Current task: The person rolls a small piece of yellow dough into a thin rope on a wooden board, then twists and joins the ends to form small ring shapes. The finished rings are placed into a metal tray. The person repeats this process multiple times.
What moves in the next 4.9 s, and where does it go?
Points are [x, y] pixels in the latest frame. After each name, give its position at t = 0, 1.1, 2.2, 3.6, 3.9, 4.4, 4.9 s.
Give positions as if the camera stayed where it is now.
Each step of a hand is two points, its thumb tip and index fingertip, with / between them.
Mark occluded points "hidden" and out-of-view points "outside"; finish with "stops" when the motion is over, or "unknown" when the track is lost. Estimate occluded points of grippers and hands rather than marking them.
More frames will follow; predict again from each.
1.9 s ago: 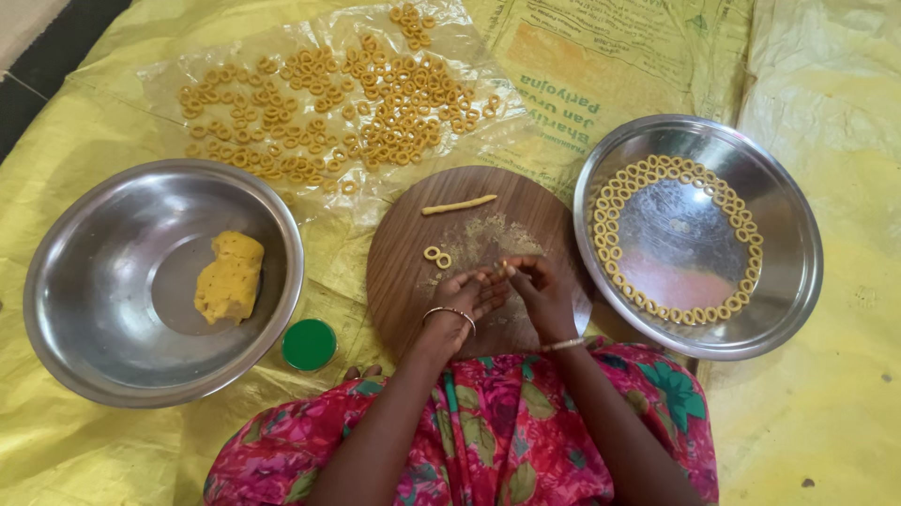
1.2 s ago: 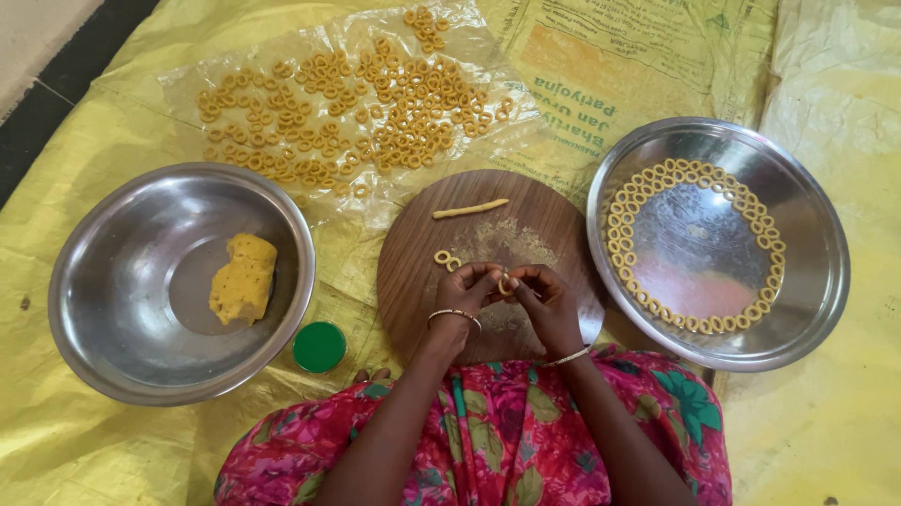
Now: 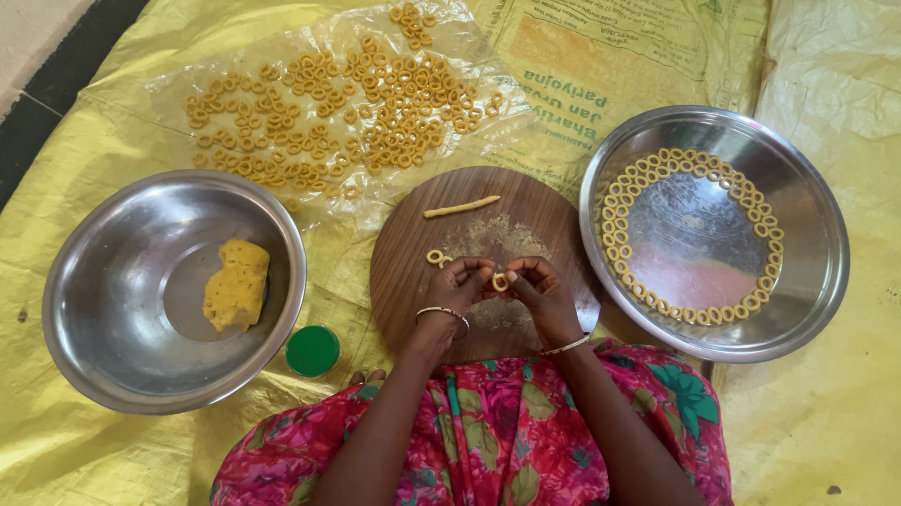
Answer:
yellow dough ring: [500, 281] [498, 286] [495, 274] [482, 274] hidden hidden hidden
left hand: [488, 269]/[491, 266] [489, 280]/[487, 265] [481, 269]/[480, 258] [481, 272]/[473, 258] [486, 285]/[475, 259] [484, 278]/[480, 264] [487, 275]/[484, 263]
right hand: [512, 275]/[510, 270] [507, 277]/[505, 271] [520, 274]/[508, 269] [496, 278]/[488, 273] [536, 257]/[539, 246] [627, 228]/[628, 224] [622, 225]/[626, 226]

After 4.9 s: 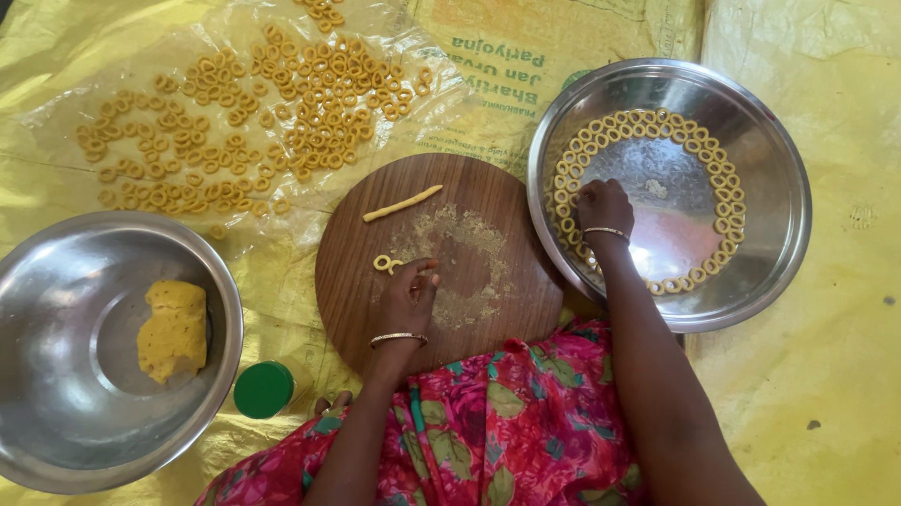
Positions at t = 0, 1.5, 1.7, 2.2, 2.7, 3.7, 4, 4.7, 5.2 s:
yellow dough ring: hidden [423, 288] [424, 284] [586, 218] hidden hidden hidden hidden hidden
small thin stick: hidden [385, 270] [387, 268] [391, 269] [392, 268] [390, 269] [388, 268] [359, 264] [363, 265]
left hand: [438, 276]/[435, 263] [398, 261]/[397, 253] [400, 261]/[400, 252] [401, 265]/[401, 256] [403, 263]/[403, 254] [404, 264]/[404, 253] [402, 262]/[402, 253] [369, 252]/[369, 242] [375, 253]/[375, 245]
right hand: [580, 197]/[583, 197] [423, 285]/[428, 277] [428, 281]/[431, 272] [597, 215]/[600, 213] [589, 212]/[593, 211] [589, 212]/[592, 212] [591, 212]/[593, 211] [402, 266]/[405, 258] [591, 217]/[599, 213]

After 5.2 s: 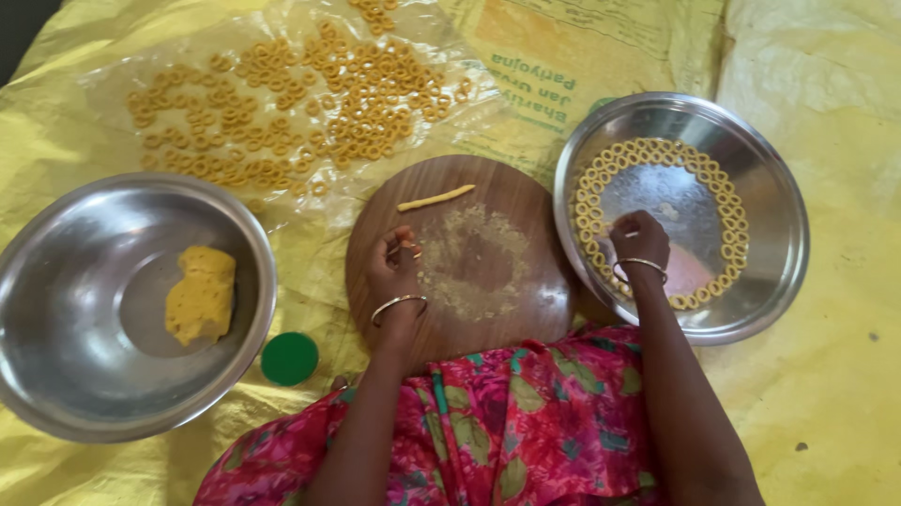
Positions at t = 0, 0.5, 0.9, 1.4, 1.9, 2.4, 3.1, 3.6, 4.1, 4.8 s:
yellow dough ring: [417, 249] [417, 249] [417, 249] [417, 249] [413, 249] [618, 250] hidden hidden hidden hidden
yellow dough rope: [436, 198] [436, 198] [436, 198] [436, 198] [436, 198] [436, 198] [436, 198] [436, 198] [433, 199] [479, 207]
small thin stick: [394, 250] [397, 250] [398, 248] [388, 244] [384, 242] [388, 247] [392, 244] [382, 243] stops
left hand: [408, 239]/[407, 232] [412, 240]/[409, 232] [412, 239]/[411, 231] [399, 236]/[397, 225] [394, 234]/[393, 223] [401, 237]/[401, 228] [404, 235]/[406, 226] [391, 233]/[392, 223] [383, 231]/[384, 220] [387, 228]/[385, 218]
right hand: [608, 227]/[615, 224] [607, 235]/[612, 235] [606, 236]/[613, 237] [513, 255]/[505, 237] [418, 245]/[425, 239] [630, 242]/[633, 239] [619, 241]/[615, 239] [587, 226]/[582, 215] [440, 205]/[435, 196] [450, 212]/[471, 170]

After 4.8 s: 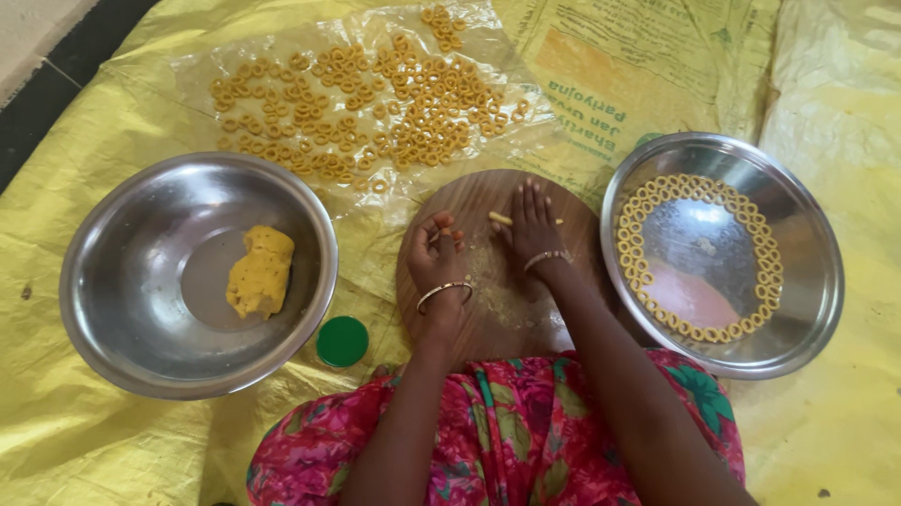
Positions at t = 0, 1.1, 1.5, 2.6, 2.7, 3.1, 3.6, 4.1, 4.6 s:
yellow dough rope: [525, 222] [519, 268] [502, 232] [510, 267] [508, 264] [502, 239] [507, 260] [514, 265] [521, 233]
right hand: [496, 224]/[521, 186] [480, 310]/[493, 263] [459, 242]/[467, 199] [464, 313]/[465, 273] [478, 305]/[485, 264] [461, 247]/[479, 204] [507, 287]/[517, 246] [512, 304]/[530, 257] [519, 235]/[546, 197]

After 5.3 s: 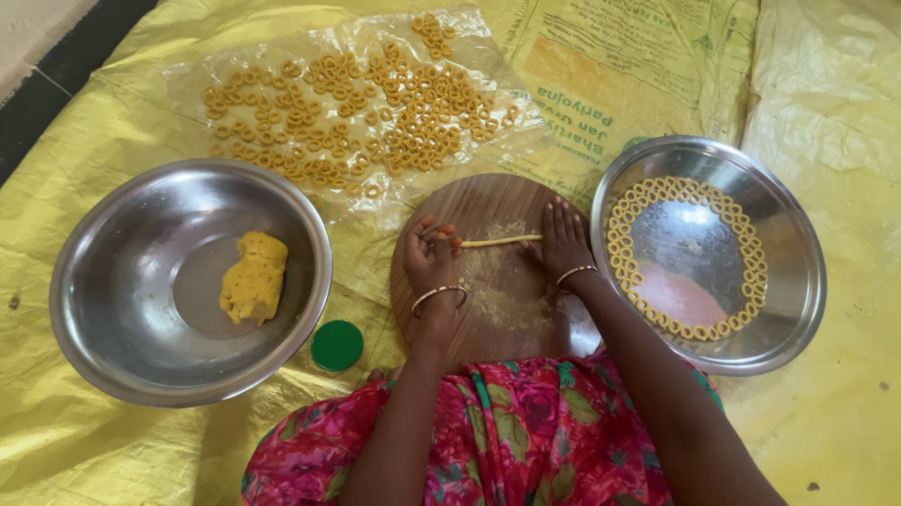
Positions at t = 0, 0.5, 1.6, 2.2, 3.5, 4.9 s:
yellow dough rope: [518, 239] [523, 271] [507, 241] [504, 257] [500, 275] [497, 278]
small thin stick: [429, 235] [431, 237] [428, 233] [416, 226] [404, 222] [387, 218]
left hand: [441, 234]/[431, 220] [444, 236]/[436, 221] [439, 232]/[430, 218] [426, 230]/[419, 214] [414, 226]/[405, 209] [395, 221]/[389, 205]
right hand: [523, 242]/[551, 202] [543, 310]/[555, 266] [482, 245]/[507, 205] [478, 279]/[491, 239] [452, 336]/[460, 287] [421, 349]/[421, 305]

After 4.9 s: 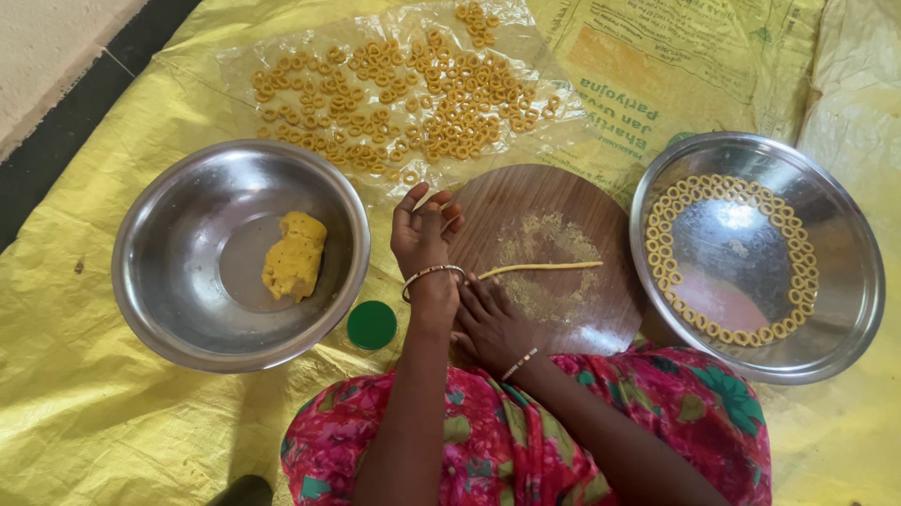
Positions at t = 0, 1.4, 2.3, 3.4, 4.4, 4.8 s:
yellow dough rope: [529, 267] [520, 251] [526, 277] [523, 259] [524, 276] [520, 266]
right hand: [450, 334]/[451, 291] [446, 288]/[444, 250] [456, 333]/[466, 287] [454, 303]/[460, 255] [447, 337]/[450, 295] [444, 330]/[442, 294]

